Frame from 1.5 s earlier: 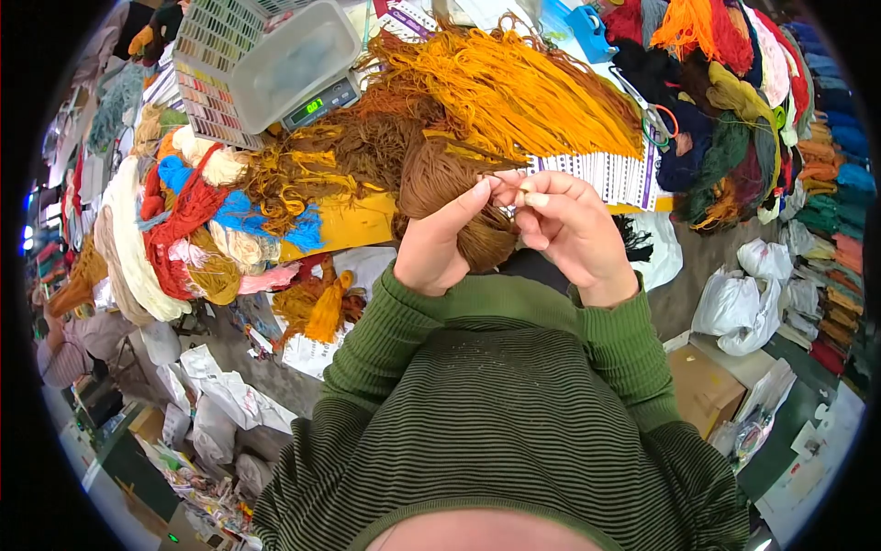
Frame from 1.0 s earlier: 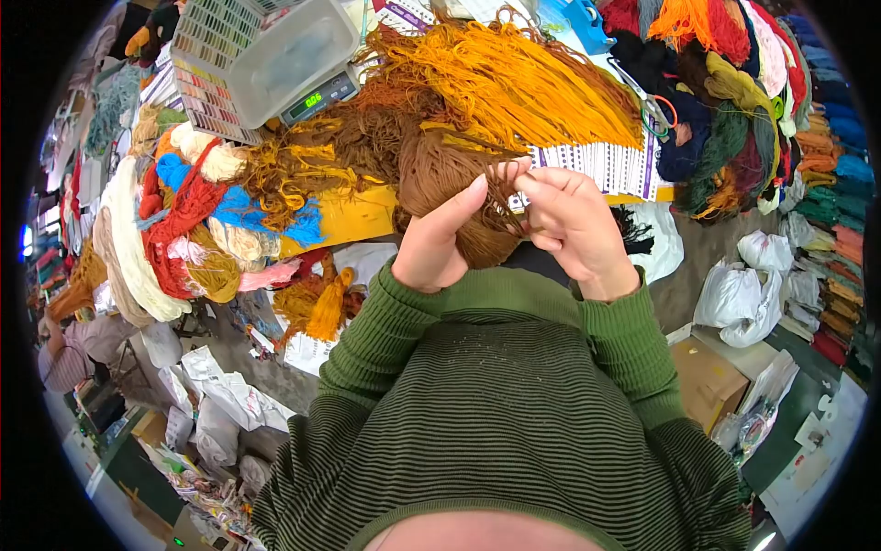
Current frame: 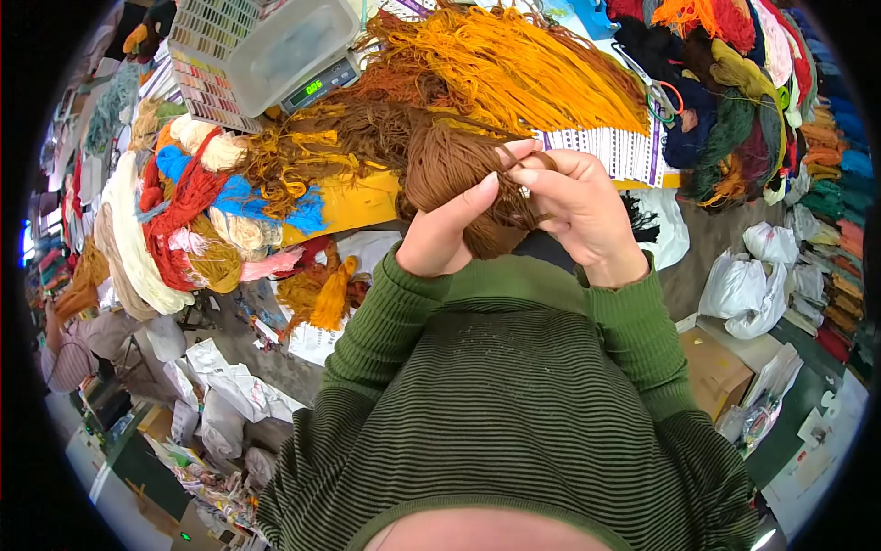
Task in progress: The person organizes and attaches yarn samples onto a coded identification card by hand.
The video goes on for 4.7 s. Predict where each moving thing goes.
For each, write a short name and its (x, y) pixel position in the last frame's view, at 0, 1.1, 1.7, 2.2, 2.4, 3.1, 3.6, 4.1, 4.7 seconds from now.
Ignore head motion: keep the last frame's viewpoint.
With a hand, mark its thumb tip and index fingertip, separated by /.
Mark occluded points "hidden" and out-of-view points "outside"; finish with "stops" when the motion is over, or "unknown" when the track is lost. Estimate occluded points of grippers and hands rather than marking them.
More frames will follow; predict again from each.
large brown yarn skein: (452, 174) (462, 175) (423, 143) (367, 118) (468, 101) (483, 122) (501, 111) (473, 113) (459, 102)
small bunch of brown yarn strands: (530, 160) (540, 166) (584, 135) (690, 139) (614, 128) (597, 135) (589, 136) (499, 138) (491, 130)
white and purple punched card: hidden hidden hidden hidden (561, 140) (557, 148) (556, 150) (550, 156) hidden
left hand: (492, 177)/(523, 147) (489, 175)/(525, 167) (374, 95)/(375, 99) (316, 79)/(326, 70) (521, 115)/(524, 117) (552, 137)/(553, 140) (547, 126)/(552, 128) (476, 114)/(478, 122) (428, 83)/(430, 105)
right hand: (526, 171)/(513, 176) (544, 185)/(534, 185) (685, 145)/(680, 145) (703, 133)/(700, 127) (589, 130)/(587, 130) (560, 148)/(559, 134) (559, 145)/(559, 133) (546, 146)/(548, 129) (543, 147)/(546, 131)

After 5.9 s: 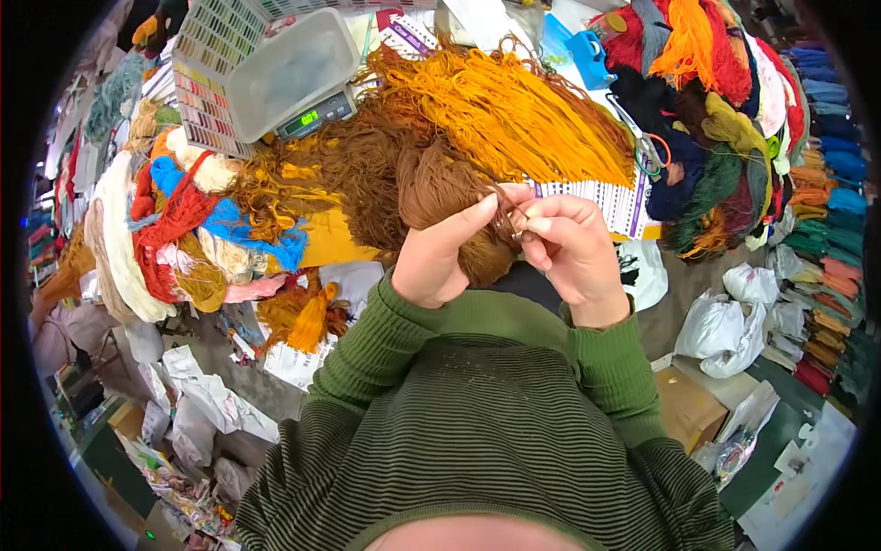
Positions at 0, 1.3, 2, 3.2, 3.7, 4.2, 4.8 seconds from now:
large brown yarn skein: (429, 190) (391, 209) (397, 213) (412, 221) (386, 203) (375, 185) (467, 183)
small bunch of brown yarn strands: (512, 214) (476, 218) (477, 223) (490, 220) (587, 166) (697, 186) (596, 174)
left hand: (484, 202)/(517, 192) (443, 213)/(479, 211) (448, 214)/(482, 210) (457, 223)/(482, 213) (318, 162)/(305, 178) (351, 138)/(359, 136) (537, 194)/(535, 197)
right hand: (538, 216)/(527, 215) (514, 224)/(498, 230) (493, 237)/(480, 238) (497, 233)/(486, 233) (684, 183)/(674, 171) (673, 176)/(671, 172) (552, 197)/(554, 187)

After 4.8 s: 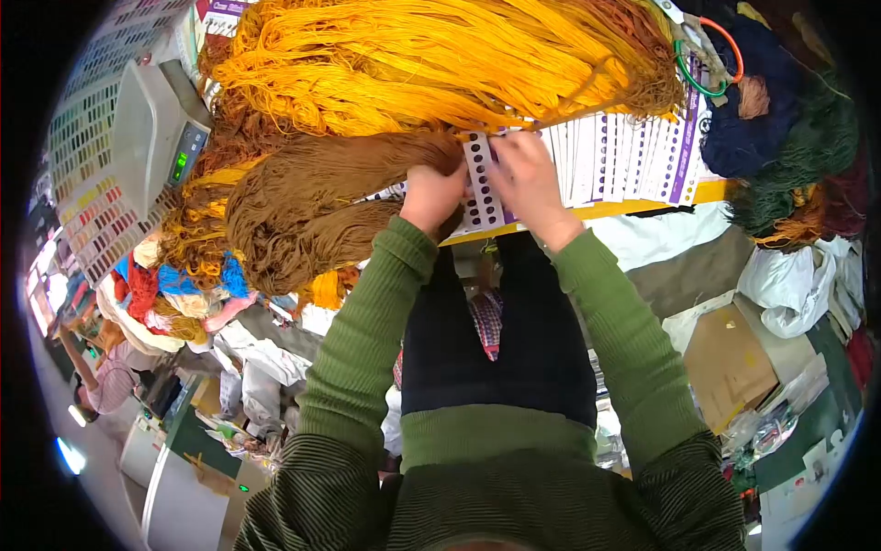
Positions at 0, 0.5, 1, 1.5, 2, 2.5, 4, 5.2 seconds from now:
large brown yarn skein: (330, 193) (335, 192) (340, 191) (195, 250) (199, 451) (182, 483) (180, 468) (178, 465)
small bunch of brown yarn strands: (585, 107) (569, 117) (563, 127) (280, 160) (132, 399) hidden hidden hidden
left hand: (471, 162)/(470, 166) (435, 156)/(445, 156) (454, 150)/(452, 147) (100, 265)/(111, 238) (169, 440)/(192, 421) (158, 480)/(190, 500) (156, 460)/(176, 487) (157, 467)/(175, 478)
right hand: (493, 168)/(495, 149) (483, 173)/(484, 149) (480, 163)/(481, 139) (462, 172)/(473, 134) (259, 452)/(264, 445) (204, 502)/(205, 495) (195, 502)/(194, 484) (191, 493)/(198, 495)

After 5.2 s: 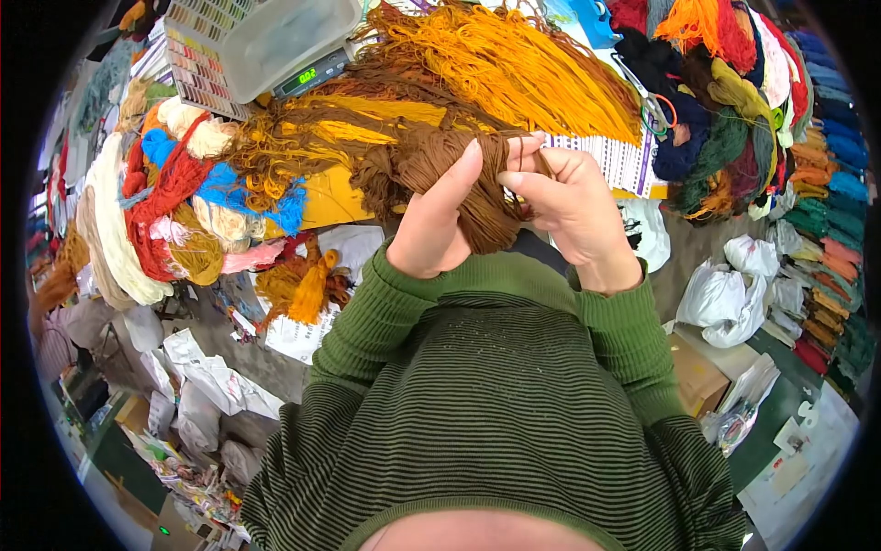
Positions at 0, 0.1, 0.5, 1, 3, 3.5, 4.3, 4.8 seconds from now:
large brown yarn skein: (447, 176) (447, 177) (442, 175) (439, 167) (449, 97) (486, 124) (503, 117) (504, 116)
small bunch of brown yarn strands: (534, 158) (538, 157) (538, 142) (524, 150) (686, 142) (623, 134) (616, 133) (611, 135)
left hand: (469, 139)/(529, 138) (466, 137)/(531, 140) (452, 129)/(525, 136) (494, 155)/(518, 138) (456, 76)/(460, 78) (556, 147)/(553, 150) (550, 134)/(550, 136) (555, 135)/(549, 133)
right hand: (513, 171)/(513, 179) (514, 169)/(512, 179) (545, 159)/(530, 162) (515, 166)/(506, 166) (655, 139)/(651, 136) (572, 147)/(576, 142) (567, 154)/(569, 141) (560, 149)/(563, 135)

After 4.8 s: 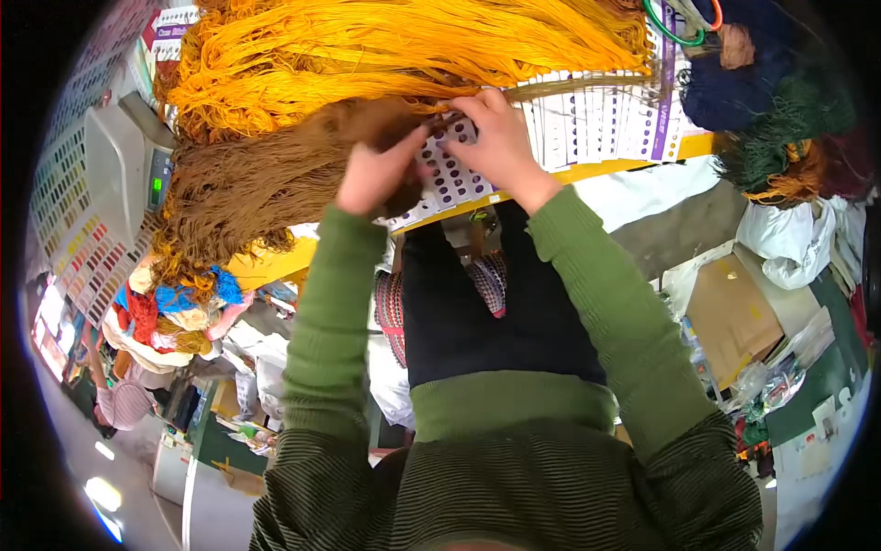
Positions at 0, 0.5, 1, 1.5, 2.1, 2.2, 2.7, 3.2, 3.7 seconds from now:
large brown yarn skein: (296, 172) (169, 276) (193, 440) (192, 476) (192, 471) (193, 474) (193, 467) (196, 471) (203, 482)
small bunch of brown yarn strands: (551, 90) (217, 174) (146, 410) hidden hidden hidden hidden hidden hidden
white and purple punched card: (471, 158) (454, 166) hidden hidden hidden hidden hidden hidden hidden
left hand: (418, 134)/(418, 123) (111, 309)/(120, 287) (202, 468)/(241, 427) (189, 496)/(228, 500) (199, 493)/(220, 498) (197, 495)/(217, 499) (210, 489)/(220, 497) (207, 488)/(223, 497) (200, 490)/(220, 506)
right hand: (456, 139)/(456, 108) (444, 148)/(451, 105) (263, 461)/(259, 449) (242, 516)/(237, 508) (230, 515)/(231, 512) (230, 508)/(231, 504) (234, 522)/(227, 519) (236, 527)/(228, 513) (235, 518)/(227, 501)

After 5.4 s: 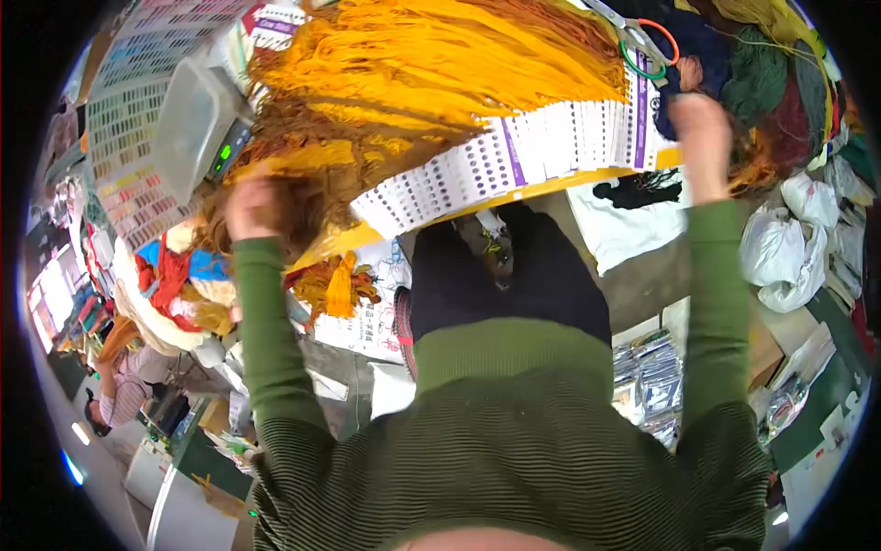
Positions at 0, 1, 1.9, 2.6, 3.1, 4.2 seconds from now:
large brown yarn skein: (282, 214) (404, 151) (356, 173) (311, 268) (241, 334) (216, 371)
small bunch of brown yarn strands: (730, 145) (587, 106) (416, 129) (308, 181) hidden hidden
white and purple punched card: (500, 156) (517, 149) (514, 154) hidden hidden hidden
left hand: (250, 180)/(258, 165) (508, 127)/(509, 131) (295, 138)/(301, 136) (330, 253)/(383, 220) (253, 346)/(299, 312) (204, 357)/(226, 360)
right hand: (681, 111)/(679, 105) (514, 142)/(517, 124) (503, 141)/(509, 118) (438, 218)/(443, 224) (295, 365)/(288, 363) (249, 381)/(249, 376)

